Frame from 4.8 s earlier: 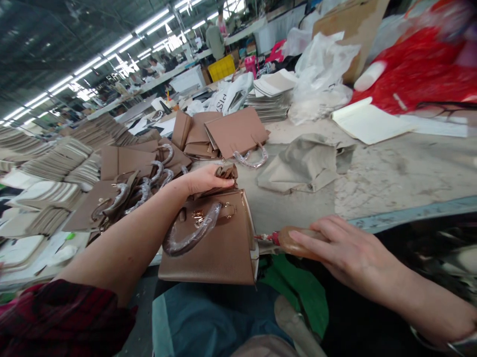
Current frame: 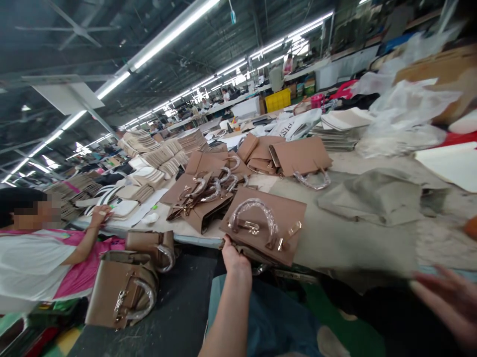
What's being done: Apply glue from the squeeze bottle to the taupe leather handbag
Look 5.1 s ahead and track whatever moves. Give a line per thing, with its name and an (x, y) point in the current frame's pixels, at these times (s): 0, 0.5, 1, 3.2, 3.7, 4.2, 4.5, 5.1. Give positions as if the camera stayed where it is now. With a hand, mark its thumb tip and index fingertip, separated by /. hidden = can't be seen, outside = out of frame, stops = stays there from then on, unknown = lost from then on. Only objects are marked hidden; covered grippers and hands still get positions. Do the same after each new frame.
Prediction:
taupe leather handbag: (272, 217) (275, 235) (277, 224) (269, 217) (268, 220) stops
amber glue squeeze bottle with red nozzle: (472, 228) (472, 228) (472, 228) (472, 228) (419, 275) (375, 315) (365, 303) (351, 296)

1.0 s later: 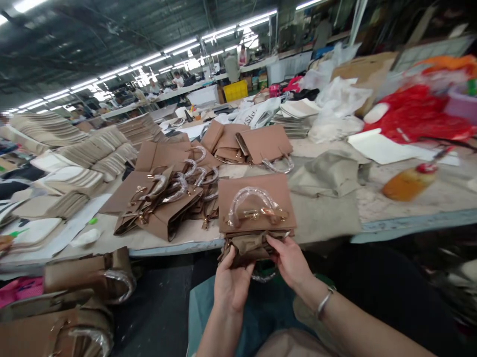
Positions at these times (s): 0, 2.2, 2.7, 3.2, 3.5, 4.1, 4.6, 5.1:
taupe leather handbag: (256, 213) (247, 207) (246, 211) stops
amber glue squeeze bottle with red nozzle: (408, 182) (408, 182) (379, 231) (350, 277) (344, 270) (335, 268) (334, 263) (341, 260)
left hand: (235, 247)/(236, 240) (238, 240)/(237, 245) (237, 241)/(238, 245) (235, 244)/(235, 246) (236, 244)/(237, 244) (237, 244)/(238, 246) (238, 244)/(237, 248) (238, 244)/(236, 249)

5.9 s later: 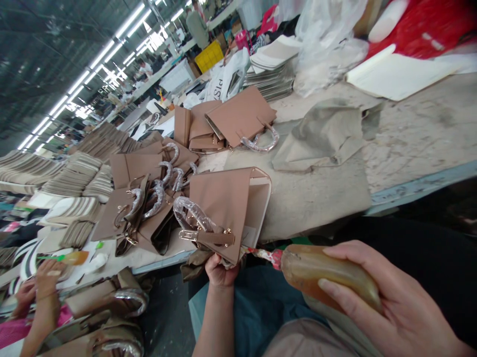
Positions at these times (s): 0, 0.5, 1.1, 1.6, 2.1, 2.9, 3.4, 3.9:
amber glue squeeze bottle with red nozzle: (326, 276) (329, 274) (325, 273) (324, 267) (327, 260) (320, 224) (325, 214) (324, 212)
left hand: (219, 255)/(220, 261) (220, 255)/(220, 258) (220, 256)/(219, 255) (222, 255)/(221, 258) (223, 254)/(224, 246) (223, 256)/(221, 248) (223, 256)/(220, 248) (223, 256)/(219, 244)
right hand: (330, 280)/(327, 258) (333, 285)/(329, 261) (329, 262)/(328, 252) (330, 278)/(325, 254) (334, 269)/(326, 245) (323, 229)/(324, 214) (326, 222)/(329, 206) (326, 219)/(327, 203)

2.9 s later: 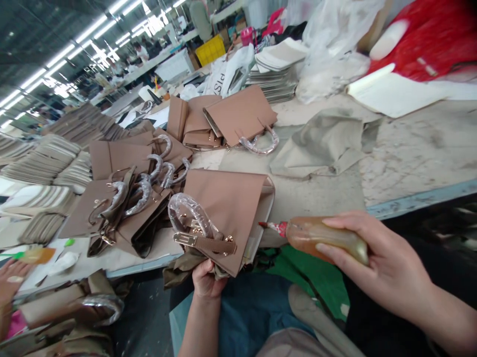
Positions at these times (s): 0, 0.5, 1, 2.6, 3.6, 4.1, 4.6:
taupe leather handbag: (224, 218) (224, 218) (223, 218) (222, 216) (211, 228) (205, 227) (207, 220)
amber glue squeeze bottle with red nozzle: (322, 238) (328, 228) (327, 226) (337, 216) hidden hidden hidden
left hand: (212, 264)/(210, 255) (212, 264)/(209, 255) (212, 264)/(209, 250) (209, 260)/(210, 255) (196, 250)/(195, 257) (204, 246)/(204, 247) (215, 237)/(220, 245)
right hand: (324, 243)/(326, 228) (327, 236)/(332, 219) (327, 232)/(330, 216) (340, 215)/(343, 203) unknown

